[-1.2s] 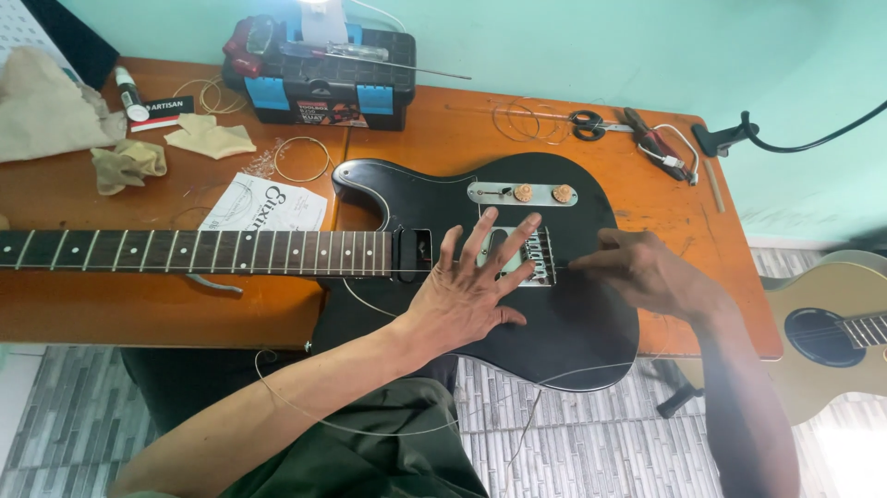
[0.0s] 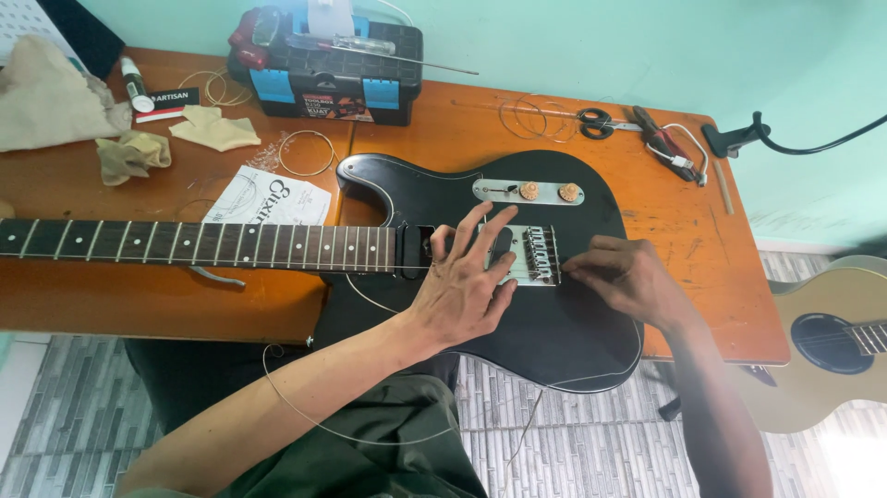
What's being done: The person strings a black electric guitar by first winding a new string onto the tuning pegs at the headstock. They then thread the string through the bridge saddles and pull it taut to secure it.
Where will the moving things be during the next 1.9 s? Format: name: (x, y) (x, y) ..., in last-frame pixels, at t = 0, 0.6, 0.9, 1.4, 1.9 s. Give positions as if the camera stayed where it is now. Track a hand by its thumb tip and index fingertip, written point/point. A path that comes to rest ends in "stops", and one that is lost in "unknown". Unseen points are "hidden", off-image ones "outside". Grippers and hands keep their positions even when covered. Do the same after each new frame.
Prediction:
left hand: (510, 281)/(507, 262) (511, 291)/(520, 266) (520, 295)/(532, 267) (523, 291)/(521, 271) (519, 269)/(517, 253)
right hand: (575, 272)/(569, 268) (593, 271)/(583, 270) (598, 268)/(581, 268) (591, 268)/(570, 270) (571, 271)/(561, 262)

